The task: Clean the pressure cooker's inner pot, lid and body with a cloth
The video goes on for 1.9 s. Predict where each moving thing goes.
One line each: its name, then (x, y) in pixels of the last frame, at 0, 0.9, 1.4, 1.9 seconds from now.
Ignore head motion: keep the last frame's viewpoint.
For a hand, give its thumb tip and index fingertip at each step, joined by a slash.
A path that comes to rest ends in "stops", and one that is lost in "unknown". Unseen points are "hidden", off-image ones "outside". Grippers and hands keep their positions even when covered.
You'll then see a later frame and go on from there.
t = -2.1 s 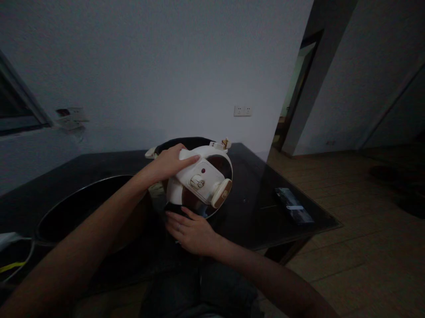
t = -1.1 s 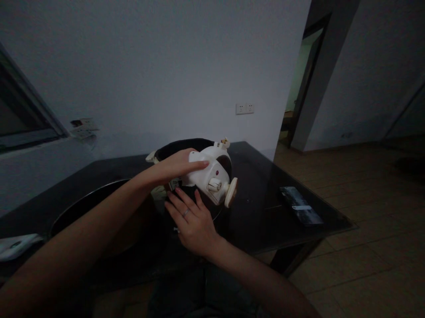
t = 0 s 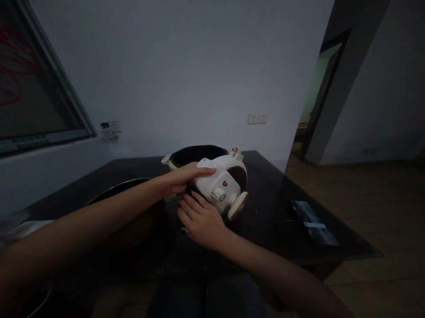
white and steel pressure cooker lid: (218, 186) (209, 192) (190, 199) (194, 229)
black cleaning cloth: (191, 192) (266, 211) (215, 238) (263, 202)
left hand: (218, 172)/(218, 174) (156, 189)/(166, 175) (138, 234)/(162, 210) (131, 256)/(144, 239)
right hand: (181, 221)/(177, 212) (256, 224)/(264, 205) (204, 255)/(212, 230) (256, 204)/(254, 193)

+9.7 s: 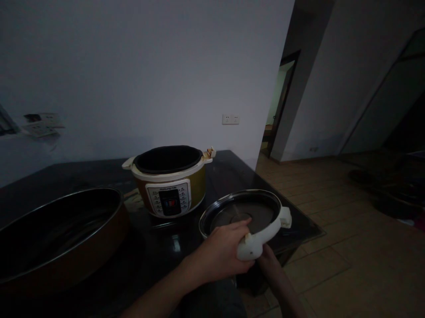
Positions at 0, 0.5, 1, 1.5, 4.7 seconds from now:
white and steel pressure cooker lid: (243, 221) (238, 202) (242, 198) (244, 195) (253, 194)
black cleaning cloth: (254, 277) (270, 277) (268, 264) (270, 268) hidden
left hand: (251, 265)/(254, 250) (250, 232)/(254, 214) (256, 223)/(256, 213) (257, 225)/(257, 214) (169, 176)/(171, 171)
right hand: (250, 245)/(247, 238) (271, 255)/(262, 242) (276, 249)/(268, 236) (277, 254)/(268, 244) unknown

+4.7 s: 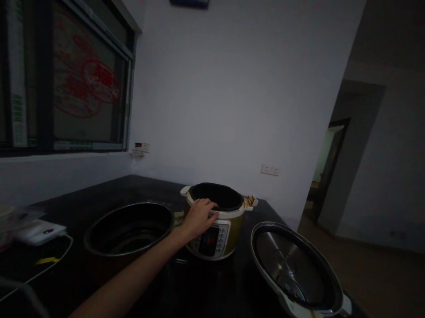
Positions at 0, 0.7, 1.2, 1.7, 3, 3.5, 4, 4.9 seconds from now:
black cleaning cloth: hidden hidden (237, 231) (224, 200) hidden hidden (205, 221) hidden
pressure cooker body with control panel: (214, 221) (210, 228) stops
left hand: (217, 214)/(218, 210) (214, 223)/(217, 216) (225, 212)/(232, 199) (223, 197)/(227, 194) unknown

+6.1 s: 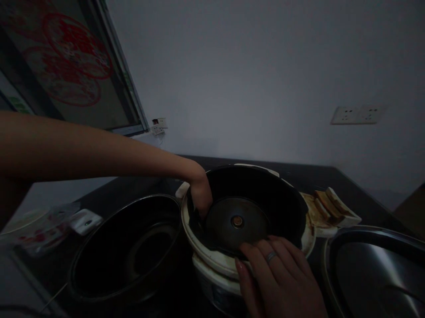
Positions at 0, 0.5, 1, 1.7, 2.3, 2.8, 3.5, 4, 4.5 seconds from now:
black cleaning cloth: (198, 219) (207, 235) (212, 200) (240, 189) (201, 224) (206, 236) (241, 183) (266, 196) (214, 196)
left hand: (204, 212)/(204, 214) (218, 237)/(205, 256) (211, 202)/(220, 208) (231, 191)/(234, 205) (204, 219)/(191, 229) (219, 240)/(207, 260) (236, 183)/(237, 199) (259, 193)/(260, 214) (213, 198)/(216, 206)
right hand: (247, 258)/(239, 249) (245, 258)/(238, 249) (248, 257)/(238, 248) (247, 258)/(238, 248) (248, 258)/(238, 250) (248, 255)/(238, 238) (246, 255)/(234, 244) (239, 253)/(233, 242) (246, 253)/(234, 245)

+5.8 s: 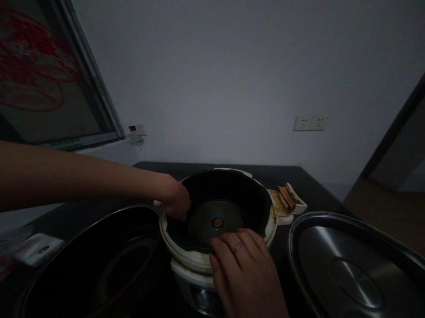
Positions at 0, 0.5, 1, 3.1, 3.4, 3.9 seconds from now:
black cleaning cloth: (178, 221) (193, 241) (253, 217) (250, 188) (256, 196) (259, 217)
left hand: (182, 215)/(179, 215) (227, 254)/(236, 254) (263, 205)/(270, 220) (250, 177)/(257, 180) (261, 185)/(267, 186) (268, 225)/(266, 231)
right hand: (215, 250)/(208, 243) (221, 259)/(212, 231) (224, 263)/(211, 243) (227, 274)/(210, 257) (229, 277)/(211, 258) (230, 288)/(210, 266)

